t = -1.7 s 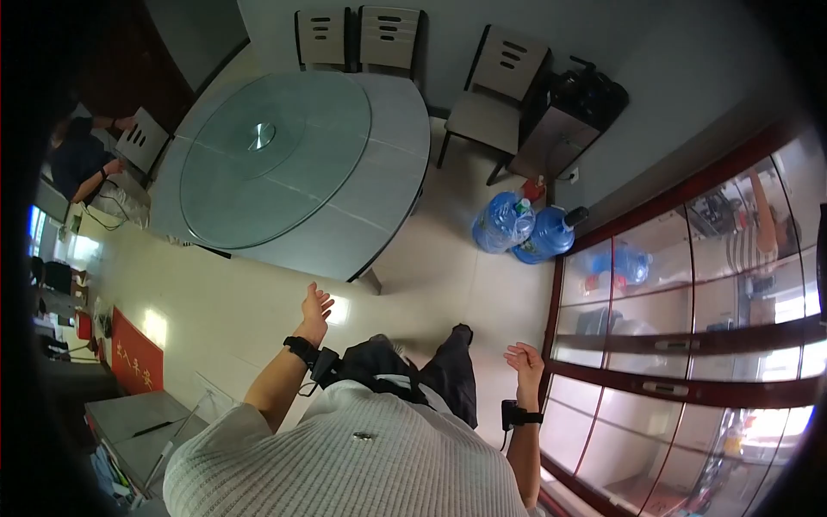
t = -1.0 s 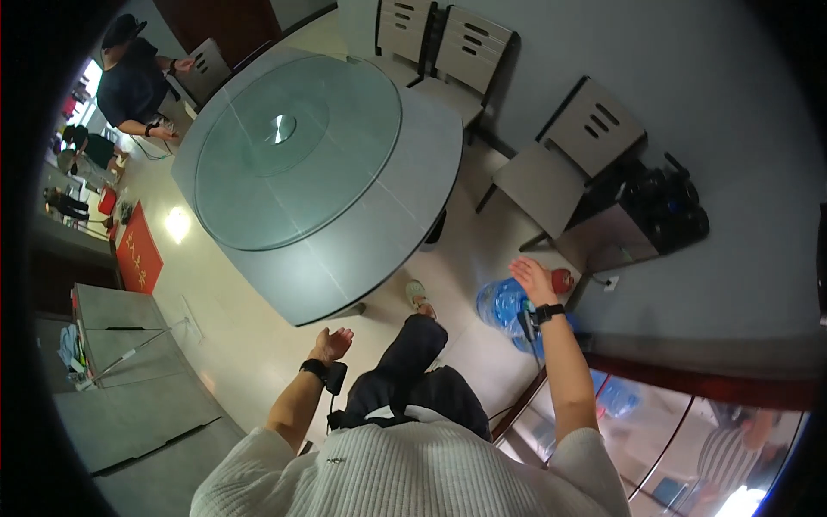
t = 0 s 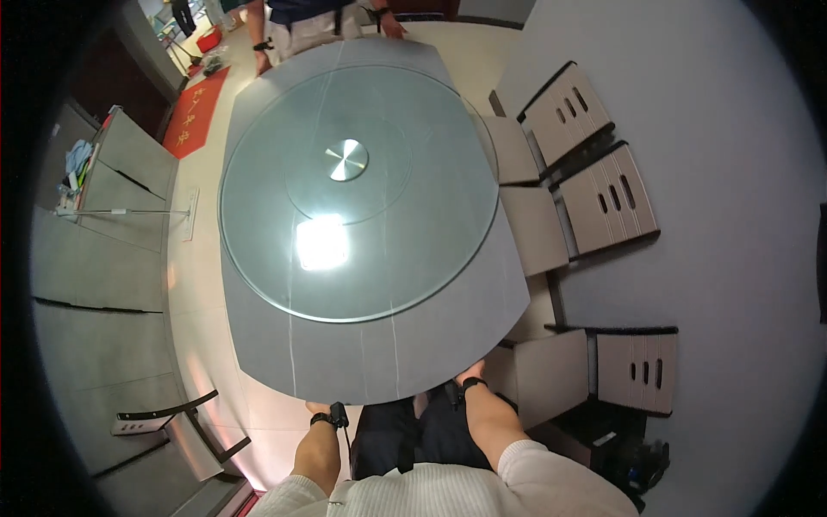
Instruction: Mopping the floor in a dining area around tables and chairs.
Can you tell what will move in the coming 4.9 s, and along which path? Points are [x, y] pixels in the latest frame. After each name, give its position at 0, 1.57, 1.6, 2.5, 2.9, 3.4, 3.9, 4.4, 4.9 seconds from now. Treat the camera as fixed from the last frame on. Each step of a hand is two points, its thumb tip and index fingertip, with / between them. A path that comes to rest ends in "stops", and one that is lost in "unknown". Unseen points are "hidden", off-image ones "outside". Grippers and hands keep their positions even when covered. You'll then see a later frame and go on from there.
gray dining table with glass turntable: [362, 213] [368, 204] [380, 203] [369, 212] [373, 209] [348, 221] [190, 198] stops
left hand: [324, 385]/[327, 381] [312, 388]/[320, 383] [314, 388]/[323, 382] [286, 394]/[297, 387] [292, 394]/[304, 386] [297, 407]/[307, 396] [245, 391]/[253, 391] [207, 454]/[211, 452] [199, 462]/[203, 459]
right hand: [472, 348]/[464, 342] [472, 368]/[464, 367] [478, 372]/[470, 372] [478, 395]/[470, 385] [475, 392]/[476, 384] [481, 397]/[473, 387] [535, 380]/[531, 382] [223, 348]/[225, 338] [182, 347]/[185, 336]

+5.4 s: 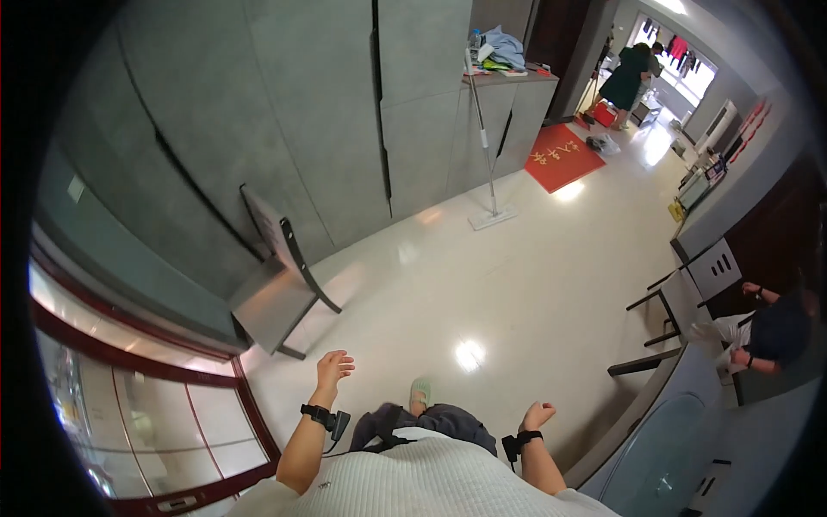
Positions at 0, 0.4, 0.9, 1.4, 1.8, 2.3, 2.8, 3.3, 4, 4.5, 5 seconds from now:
long-handled flat mop: [485, 142] [485, 142] [485, 142] [483, 138] [491, 143] [531, 168] [520, 254] [505, 264] [525, 256] [572, 330] [580, 361]
left hand: [340, 354]/[345, 353] [368, 237]/[371, 241] [468, 103]/[467, 104] [475, 91]/[479, 88] [491, 101]/[494, 101] [533, 114]/[538, 114] [509, 184]/[510, 182] [506, 198]/[506, 204] [541, 142]/[549, 157] [594, 229]/[604, 244] [620, 278]/[622, 287]
right hand: [538, 405]/[546, 403] [517, 343]/[526, 345] [477, 353]/[476, 354] [449, 308]/[448, 307] [435, 258]/[434, 264] [369, 246]/[367, 247] [446, 262]/[445, 269] [514, 225]/[505, 225] [536, 219]/[534, 219] [591, 297]/[589, 292] [601, 336]/[597, 333]

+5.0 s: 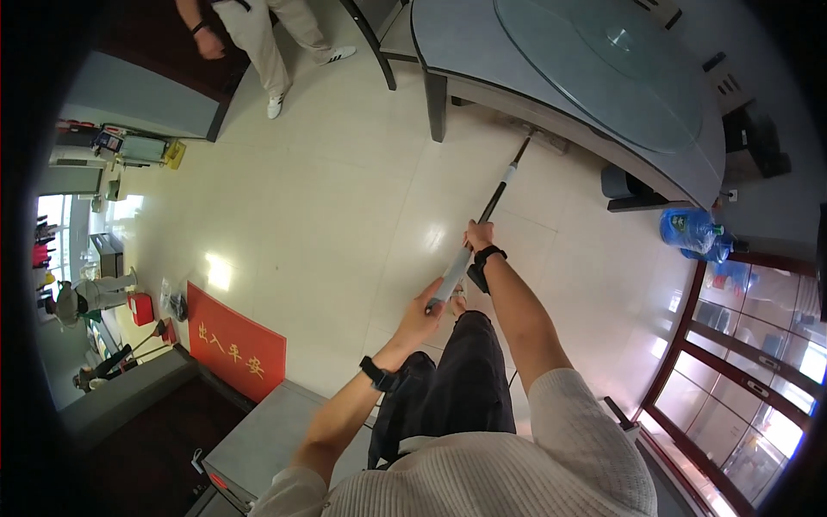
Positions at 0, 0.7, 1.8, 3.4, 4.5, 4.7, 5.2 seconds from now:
long-handled flat mop: [488, 212] [349, 338] [378, 270] [268, 381] [467, 303] [481, 296] [370, 308]
left hand: [442, 305]/[442, 282] [273, 445]/[271, 426] [300, 382]/[296, 357] [237, 464]/[228, 447] [382, 390]/[387, 364] [406, 382]/[410, 352] [276, 411]/[281, 385]
right hand: [470, 223]/[470, 232] [343, 334]/[349, 334] [370, 284]/[369, 288] [282, 349]/[283, 349] [455, 287]/[454, 290] [476, 276]/[478, 281] [372, 296]/[369, 301]

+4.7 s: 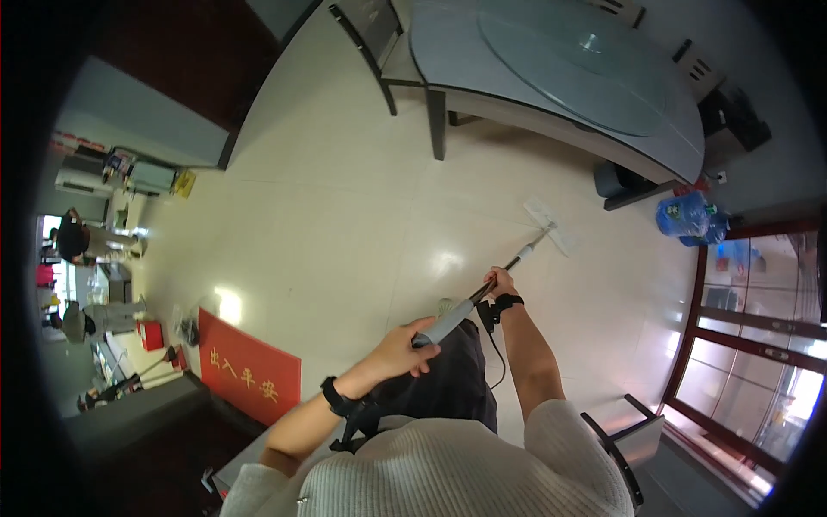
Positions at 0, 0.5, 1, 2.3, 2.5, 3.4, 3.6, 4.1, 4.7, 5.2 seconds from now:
long-handled flat mop: [498, 277] [393, 294] [325, 271] [400, 191] [350, 218] [398, 188] [433, 172] [364, 216] [351, 219] [442, 145]
left hand: [433, 349]/[436, 321] [300, 388]/[306, 363] [220, 347]/[231, 330] [287, 238]/[297, 218] [235, 260]/[245, 241] [281, 230]/[289, 213] [324, 211]/[331, 195] [245, 265]/[254, 244] [231, 275]/[242, 254] [344, 179]/[365, 158]
right hand: [490, 268]/[493, 273] [392, 292]/[390, 298] [331, 270]/[329, 275] [399, 207]/[395, 211] [352, 228]/[346, 233] [392, 204]/[388, 208] [428, 189]/[424, 192] [360, 228]/[352, 233] [346, 230]/[340, 234] [449, 153]/[447, 157]

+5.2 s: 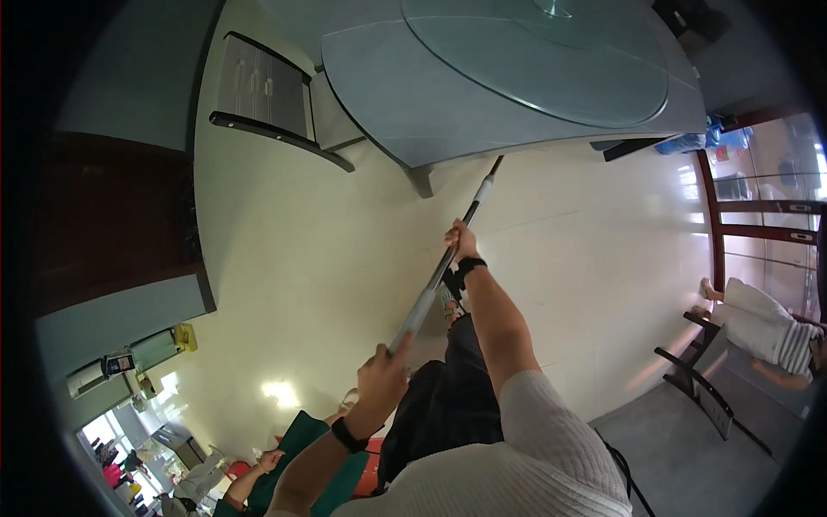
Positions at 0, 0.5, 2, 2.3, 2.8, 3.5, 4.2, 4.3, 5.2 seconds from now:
long-handled flat mop: [456, 240] [429, 250] [388, 408] [391, 394] [390, 392] [368, 434] [394, 359] [401, 347] [468, 246]
left hand: [397, 369]/[404, 338] [379, 398]/[383, 365] outside/[358, 516] outside/[365, 507] [376, 505]/[371, 488] outside [366, 500]/[356, 474] [371, 490]/[361, 463] [446, 372]/[439, 337]
right hand: [451, 223]/[453, 230] [422, 243]/[421, 251] [379, 389]/[381, 394] [386, 375]/[388, 380] [397, 355]/[398, 364] [375, 403]/[378, 408] [401, 346]/[404, 348] [409, 330]/[416, 333] [473, 222]/[476, 231]

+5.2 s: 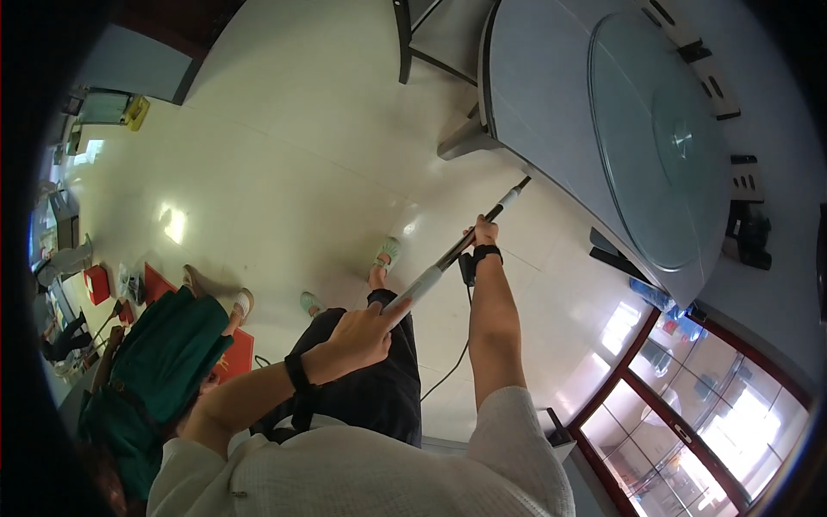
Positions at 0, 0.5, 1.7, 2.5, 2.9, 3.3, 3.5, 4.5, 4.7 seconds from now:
long-handled flat mop: [476, 234] [401, 308] [440, 237] [340, 309] [309, 331] [300, 330] [285, 326] [268, 336] [310, 337]
left hand: [388, 332]/[408, 297] [276, 400]/[297, 380] [353, 362]/[359, 321] [256, 418]/[256, 393] [235, 436]/[233, 411] [225, 445]/[222, 422] [220, 451]/[214, 428] [195, 448]/[192, 432] [216, 440]/[212, 420]
right hand: [481, 214]/[477, 223] [404, 281]/[400, 288] [452, 209]/[444, 218] [361, 277]/[354, 285] [334, 294]/[320, 300] [317, 289]/[316, 293] [303, 300]/[304, 305] [264, 305]/[265, 309] [296, 310]/[293, 317]

